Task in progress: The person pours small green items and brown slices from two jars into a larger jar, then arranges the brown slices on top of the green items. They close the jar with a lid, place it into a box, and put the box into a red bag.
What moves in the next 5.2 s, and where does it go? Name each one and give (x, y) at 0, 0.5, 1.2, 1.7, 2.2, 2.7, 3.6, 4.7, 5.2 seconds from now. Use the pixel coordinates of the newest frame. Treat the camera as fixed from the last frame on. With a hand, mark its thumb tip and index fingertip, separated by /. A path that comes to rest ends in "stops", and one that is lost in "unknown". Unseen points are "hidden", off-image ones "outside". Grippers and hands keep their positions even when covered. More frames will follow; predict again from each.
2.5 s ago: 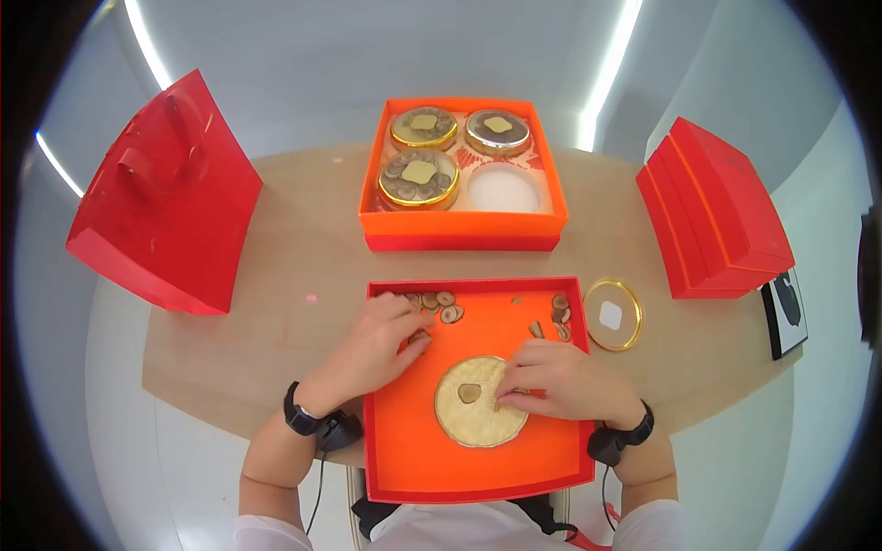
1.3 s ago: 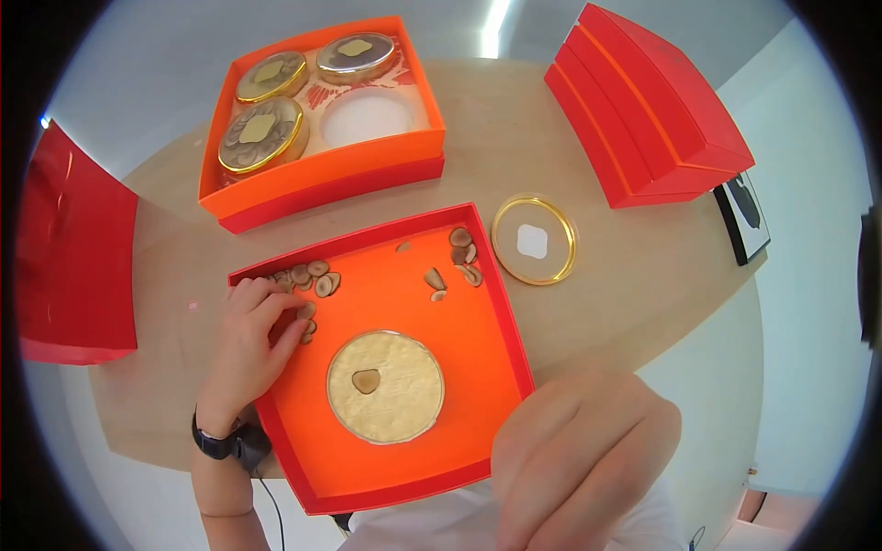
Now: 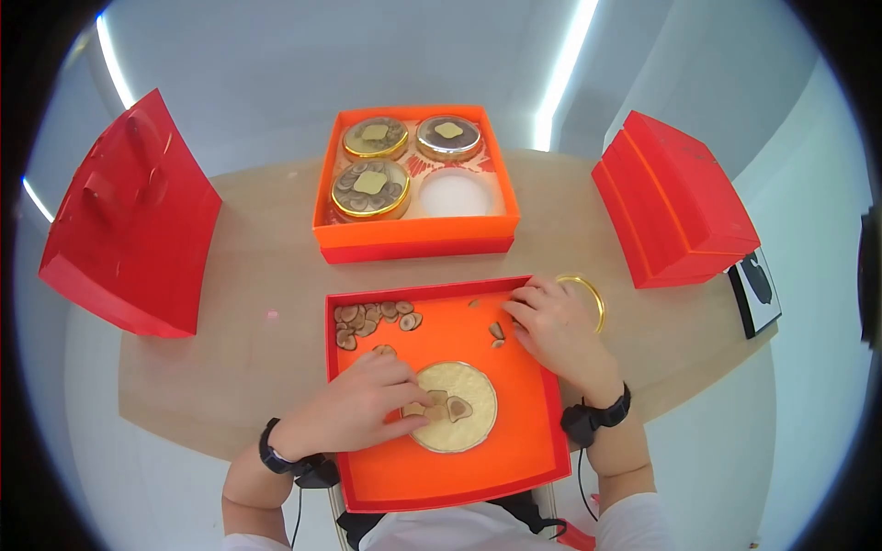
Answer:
teardrop brown slice: (386, 351) (386, 351) (386, 351) (389, 355) (391, 358) (393, 363) (435, 409) stops
round brown slice: hidden hidden hidden (496, 334) (461, 406) (455, 407) (461, 394) stops
left hand: (421, 428)/(426, 408) (374, 360)/(374, 342) (372, 340)/(370, 336) (423, 411)/(427, 399) (383, 365)/(383, 346) (381, 366)/(374, 363) (417, 411)/(421, 398) (347, 343)/(344, 331) (342, 348)/(337, 341)
right hand: (521, 326)/(510, 307) (523, 321)/(515, 314) (518, 315)/(511, 310) (504, 332)/(501, 323) (467, 403)/(462, 392) (469, 414)/(454, 407) (507, 344)/(506, 333) (508, 341)/(504, 328) (518, 351)/(509, 338)

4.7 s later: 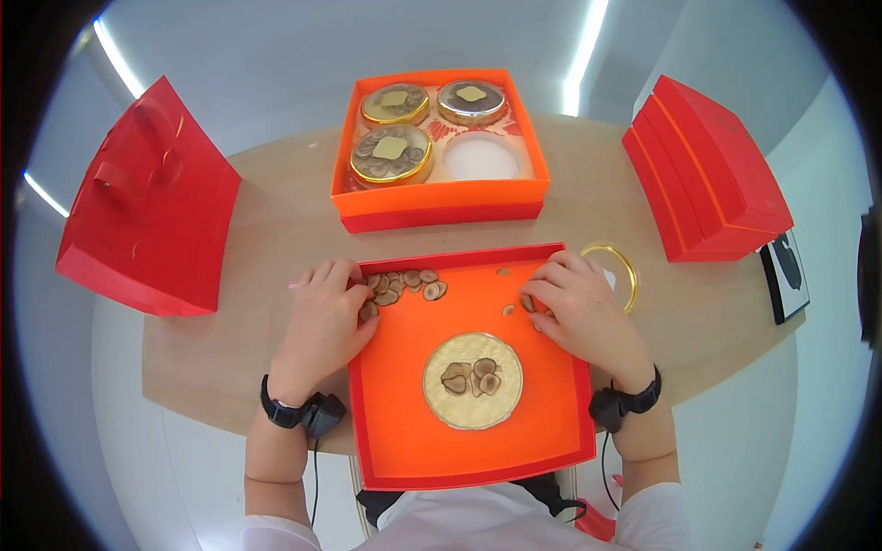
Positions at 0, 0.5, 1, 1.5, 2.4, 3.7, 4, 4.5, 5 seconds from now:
left hand: (368, 314)/(363, 301) (362, 318)/(357, 312) (364, 307)/(358, 304) (437, 385)/(435, 371) (368, 315)/(360, 313) (373, 323)/(369, 316) (377, 322)/(371, 314) (378, 326)/(370, 315) (389, 332)/(380, 323)
right hand: (536, 312)/(531, 298) (546, 323)/(537, 309) (547, 320)/(542, 313) (545, 326)/(547, 315) (552, 320)/(543, 294) (506, 385)/(503, 376) (530, 342)/(530, 326) (565, 318)/(571, 315) (535, 350)/(539, 340)

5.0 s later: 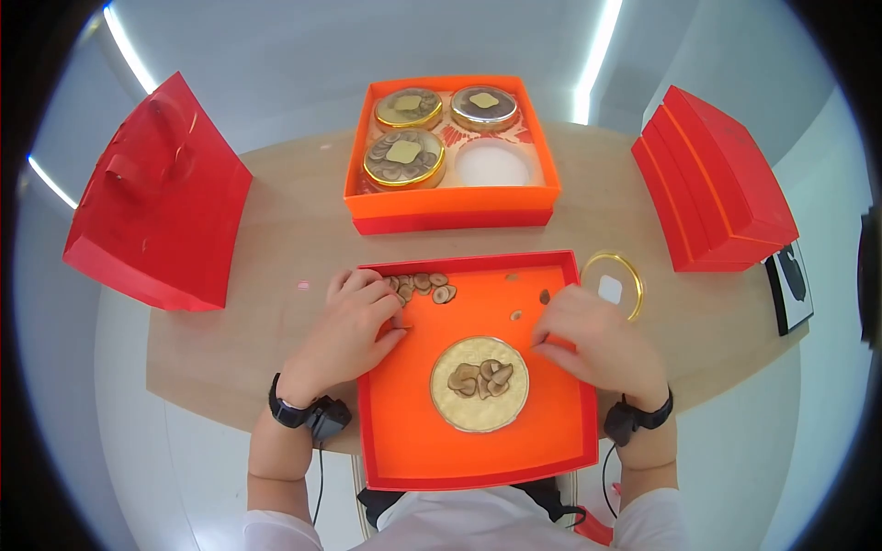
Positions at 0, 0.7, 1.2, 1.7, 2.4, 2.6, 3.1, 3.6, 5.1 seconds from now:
dark brown oval slice: (544, 296) (544, 296) (544, 296) (544, 296) (546, 305) (547, 302) (545, 306) hidden (488, 376)
small pale slice: (517, 315) (517, 315) (517, 315) (517, 315) (517, 315) (517, 315) (517, 315) (517, 315) (512, 343)
left hand: (398, 333)/(390, 325) (434, 385)/(429, 377) (421, 347)/(421, 329) (410, 347)/(404, 339) (434, 384)/(432, 371) (450, 397)/(452, 385) (412, 327)/(409, 313) (397, 314)/(398, 303) (380, 319)/(380, 305)
right hand: (542, 355)/(546, 345) (562, 311)/(569, 301) (568, 308)/(576, 308) (518, 387)/(516, 376) (552, 306)/(559, 298) (553, 310)/(560, 303) (552, 315)/(555, 304) (552, 319)/(562, 309) (521, 353)/(516, 336)

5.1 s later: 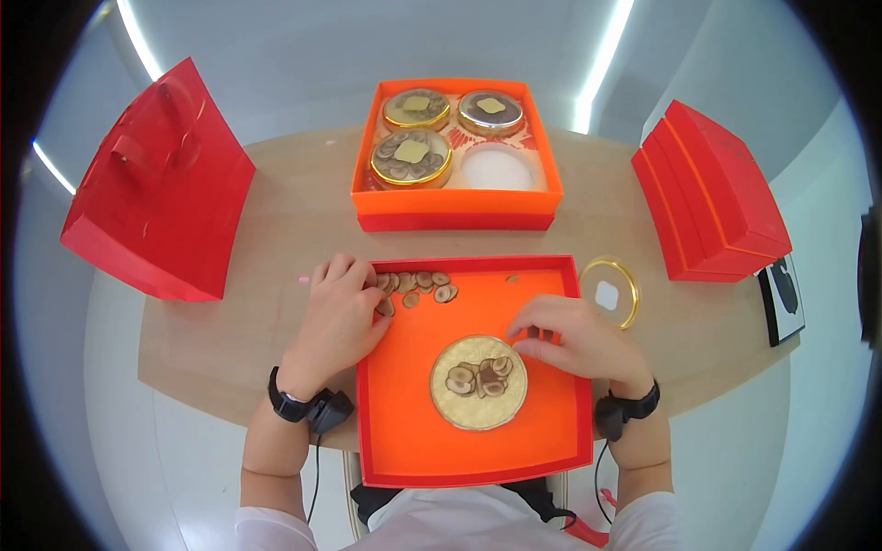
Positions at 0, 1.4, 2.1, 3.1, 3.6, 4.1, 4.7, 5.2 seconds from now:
white-centered brown slice: (445, 293) (445, 293) (445, 293) (464, 308) (473, 315) hidden hidden hidden
large tan slice: hidden (420, 323) (466, 387) (448, 401) stops
round brown slice: hidden hidden hidden hidden hidden hidden (495, 312) (476, 388)
left hand: (381, 316)/(382, 302) (419, 336)/(409, 318) (454, 395)/(463, 382) (396, 324)/(413, 305) (392, 330)/(400, 314) (424, 345)/(439, 331) (418, 339)/(446, 324) (424, 330)/(437, 320)
right hand: (522, 353)/(516, 336) (529, 325)/(531, 315) (522, 367)/(519, 344) (475, 316)/(433, 297) (508, 340)/(473, 317) (505, 329)/(492, 322) (502, 316)/(492, 304) (491, 386)/(479, 372)

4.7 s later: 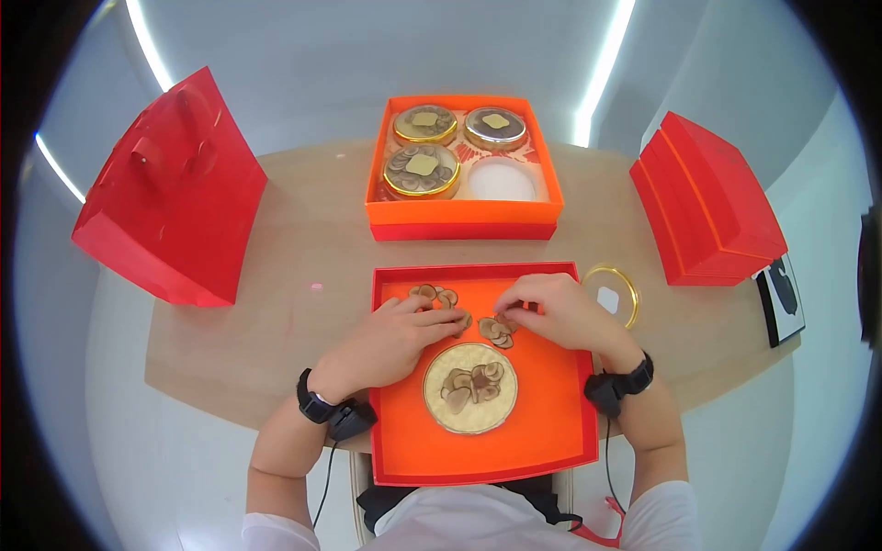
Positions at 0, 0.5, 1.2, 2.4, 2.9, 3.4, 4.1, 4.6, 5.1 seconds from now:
round brown slice: (502, 315) (485, 387) (485, 387) (485, 387) hidden hidden hidden hidden hidden
left hand: (429, 341)/(455, 327) (435, 334)/(446, 324) (435, 323)/(443, 311) (436, 343)/(454, 328) (436, 347)/(441, 334) (430, 323)/(433, 315) (463, 388)/(468, 377) (429, 348)/(436, 333) (433, 347)/(432, 338)
right hand: (508, 319)/(499, 307) (500, 383)/(488, 370) (519, 339)/(502, 318) (517, 358)/(498, 339) (521, 337)/(512, 326) (527, 321)/(522, 311) (521, 353)/(512, 338) (520, 324)/(516, 317) (522, 316)/(526, 306)

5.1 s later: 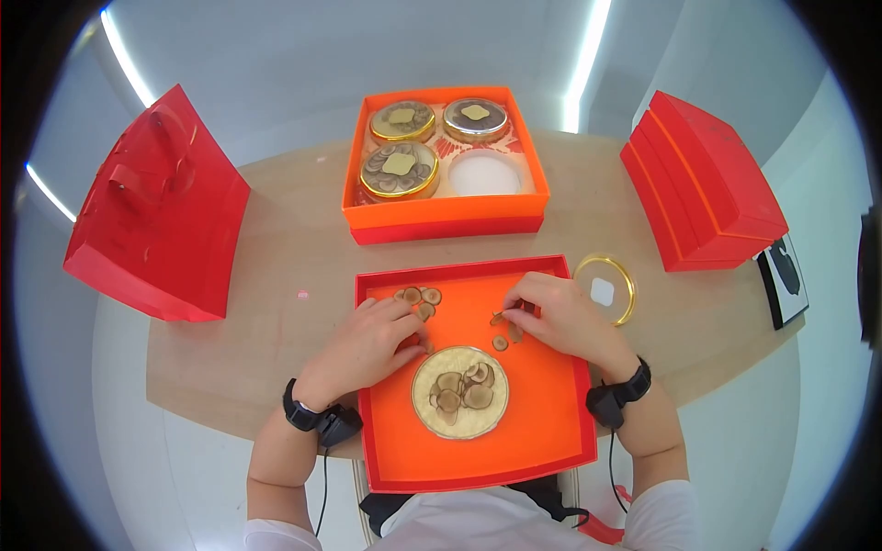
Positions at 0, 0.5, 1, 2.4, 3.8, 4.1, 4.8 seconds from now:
left hand: (420, 352)/(418, 342) (420, 350)/(411, 342) (437, 383)/(437, 372) (417, 340)/(413, 329) (405, 337)/(405, 326) (404, 339)/(403, 330) (420, 356)/(415, 348)
right hand: (511, 315)/(515, 304) (510, 310)/(512, 299) (510, 316)/(508, 307) (513, 330)/(512, 320) (514, 329)/(510, 313) stops

